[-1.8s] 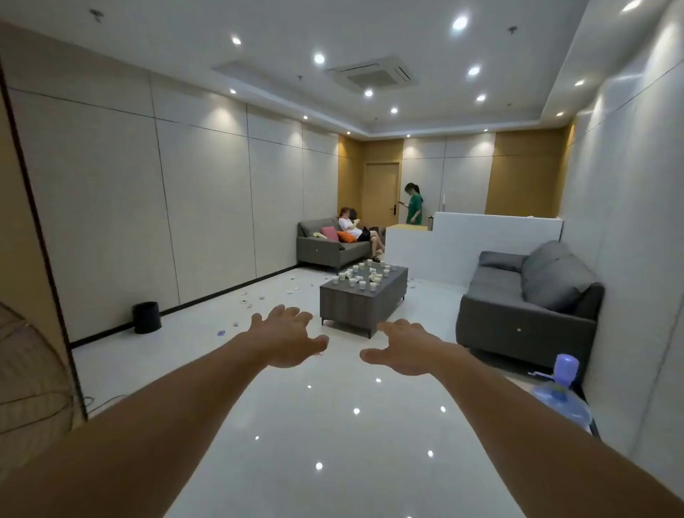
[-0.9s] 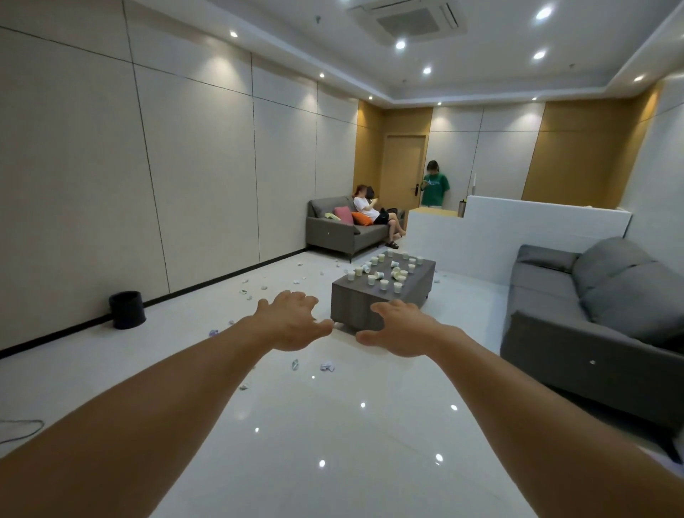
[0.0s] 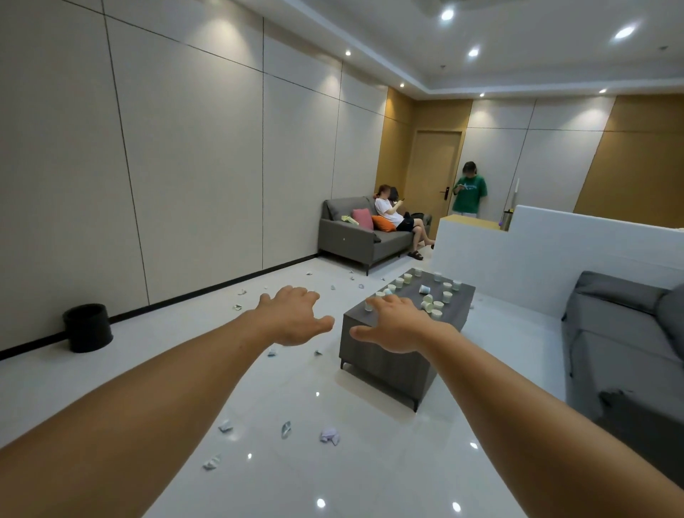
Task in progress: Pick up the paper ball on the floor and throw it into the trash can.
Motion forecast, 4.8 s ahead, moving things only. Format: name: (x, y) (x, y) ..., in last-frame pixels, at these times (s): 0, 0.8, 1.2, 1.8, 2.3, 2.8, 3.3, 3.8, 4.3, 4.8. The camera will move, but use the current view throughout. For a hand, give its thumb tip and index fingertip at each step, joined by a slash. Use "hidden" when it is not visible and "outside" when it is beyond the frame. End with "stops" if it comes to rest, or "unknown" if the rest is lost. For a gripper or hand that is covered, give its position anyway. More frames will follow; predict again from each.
large lavender paper ball: (329, 436) (329, 436) (329, 436) (329, 436) (329, 436) (311, 418) (272, 400) (266, 432) (249, 372) (191, 299)
small crushed blue-white paper cup: (285, 429) (285, 429) (285, 429) (285, 429) (285, 429) (285, 429) (285, 429) (284, 434) (261, 368) (205, 289)
left hand: (332, 317)/(316, 291) (323, 253)/(313, 247) (310, 271)/(301, 269) (303, 351)/(296, 352) (315, 421)/(308, 423) (312, 406)/(303, 411) (274, 393)/(269, 397) (266, 426)/(262, 428) (248, 368)/(247, 371) (193, 295)/(190, 297)
right hand: (348, 328)/(366, 297) (333, 261)/(340, 251) (316, 277)/(320, 271) (314, 360)/(315, 356) (328, 431)/(325, 422) (314, 415)/(313, 411) (288, 398)/(282, 389) (288, 433)/(281, 431) (263, 368)/(259, 365) (207, 288)/(202, 285)

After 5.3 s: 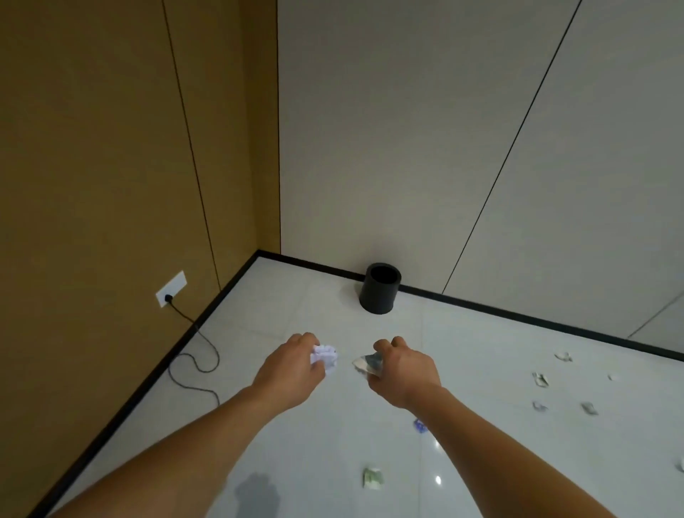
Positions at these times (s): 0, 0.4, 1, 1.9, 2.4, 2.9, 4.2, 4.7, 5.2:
large lavender paper ball: (324, 358) (325, 265) (353, 208) (391, 237) (386, 260) hidden hidden hidden hidden
small crushed blue-white paper cup: (369, 364) (371, 282) (385, 224) (400, 243) (391, 261) hidden hidden hidden hidden
left hand: (321, 355)/(314, 355) (323, 261)/(320, 260) (354, 205)/(350, 206) (392, 233)/(389, 234) (381, 266)/(385, 261) (417, 229)/(423, 226) (396, 343)/(423, 365) (425, 462)/(453, 492) outside
right hand: (369, 369)/(377, 347) (370, 284)/(378, 271) (382, 223)/(391, 217) (400, 242)/(406, 241) (389, 266)/(398, 266) (425, 234)/(438, 235) (361, 372)/(367, 405) (385, 507)/outside outside

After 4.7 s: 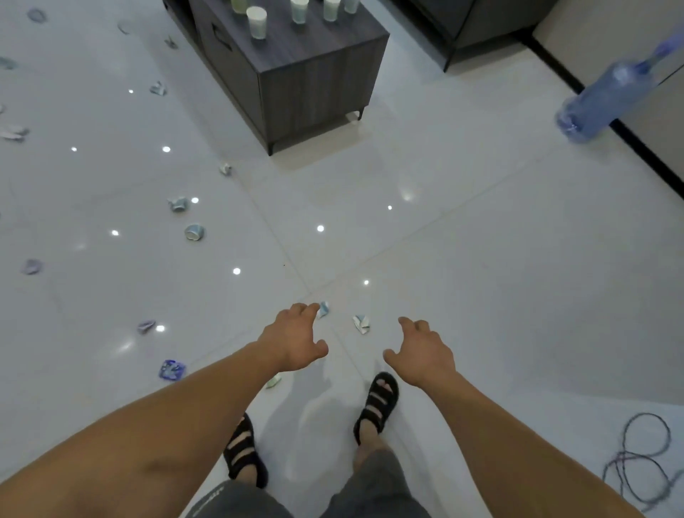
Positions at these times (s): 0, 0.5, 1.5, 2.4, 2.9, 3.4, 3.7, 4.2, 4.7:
triangular crushed blue-white paper cup: (361, 324) (361, 324) (338, 319) (295, 328) (211, 347) outside hidden hidden outside
flattened blue-white paper cup: (323, 310) (323, 310) (323, 310) (314, 312) (257, 295) outside outside hidden outside
left hand: (325, 341)/(316, 301) (361, 303)/(345, 287) (346, 324)/(332, 310) (303, 330)/(284, 321) (230, 348)/(192, 336) outside unknown
right hand: (388, 348)/(401, 315) (390, 300)/(392, 282) (336, 319)/(340, 322) (318, 316)/(309, 302) (264, 301)/(244, 280) outside outside unknown

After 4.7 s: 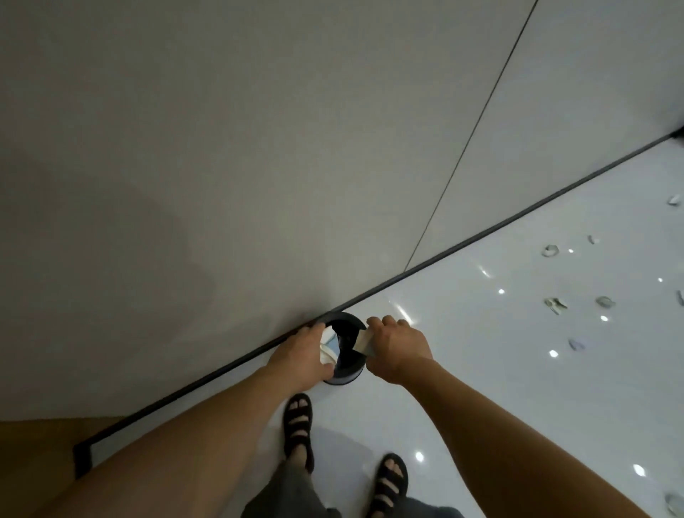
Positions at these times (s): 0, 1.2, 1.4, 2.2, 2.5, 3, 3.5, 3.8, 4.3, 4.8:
crushed green-white paper cup: outside outside outside outside outside outside outside outside outside (519, 480)
left hand: (335, 365)/(322, 321) (381, 339)/(388, 309) (445, 376)/(457, 341) outside outside outside outside outside outside (527, 485)/(517, 474)
right hand: (363, 356)/(366, 317) (407, 358)/(430, 344) (465, 402)/(494, 392) outside outside outside outside outside outside (537, 514)/(554, 499)

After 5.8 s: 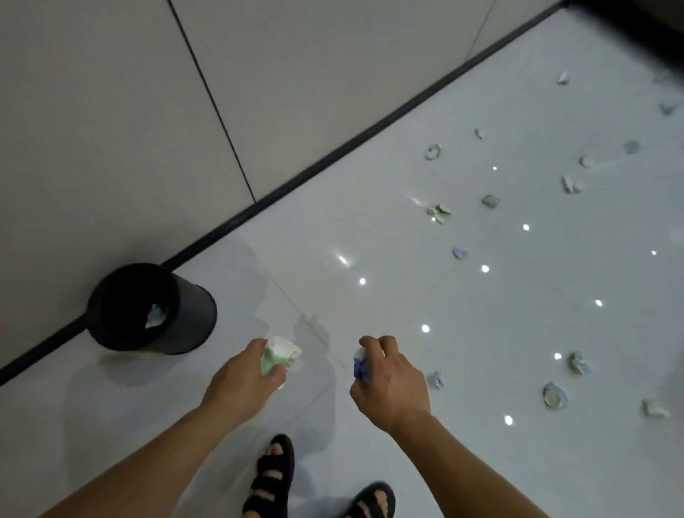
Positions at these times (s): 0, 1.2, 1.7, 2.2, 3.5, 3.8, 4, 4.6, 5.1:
crushed green-white paper cup: (279, 355) (65, 276) hidden hidden hidden hidden hidden hidden hidden
crumpled dark blue wrapper: (361, 366) (99, 272) hidden hidden hidden hidden hidden hidden hidden
small lavender paper ball: (436, 380) (436, 380) (436, 380) (436, 380) (436, 380) (436, 380) (436, 380) (460, 378) (653, 382)
left hand: (283, 360)/(272, 348) (54, 281)/(48, 274) (16, 239)/(21, 223) (93, 197)/(142, 143) (575, 278)/(569, 260) (504, 312)/(503, 301) (474, 332)/(474, 321) (469, 358)/(470, 349) (670, 390)/(660, 386)
right hand: (355, 377)/(360, 344) (89, 292)/(110, 258) (105, 260)/(138, 224) (200, 297)/(283, 241) (598, 387)/(637, 388) (517, 369)/(543, 368) (478, 374)/(498, 372) (463, 377)/(467, 379) (651, 396)/(669, 395)

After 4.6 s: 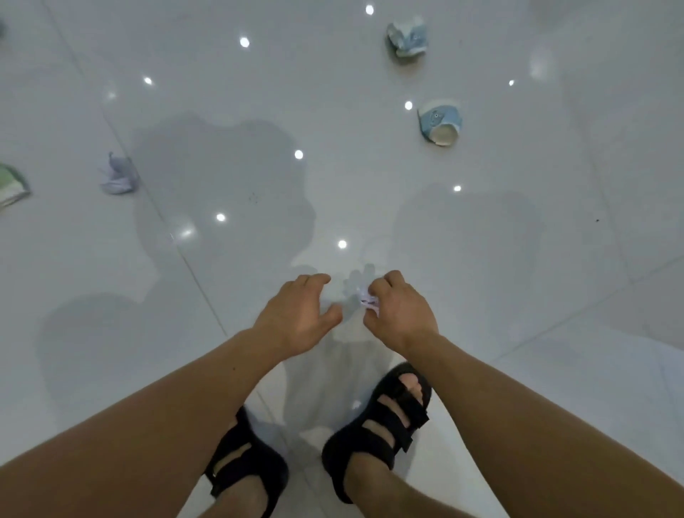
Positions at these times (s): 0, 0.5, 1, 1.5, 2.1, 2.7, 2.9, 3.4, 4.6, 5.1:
small lavender paper ball: (370, 303) outside outside (406, 34) outside hidden hidden hidden hidden outside
dented blue-white paper cup: (440, 123) (440, 123) (440, 123) (440, 123) (464, 13) hidden hidden hidden hidden outside

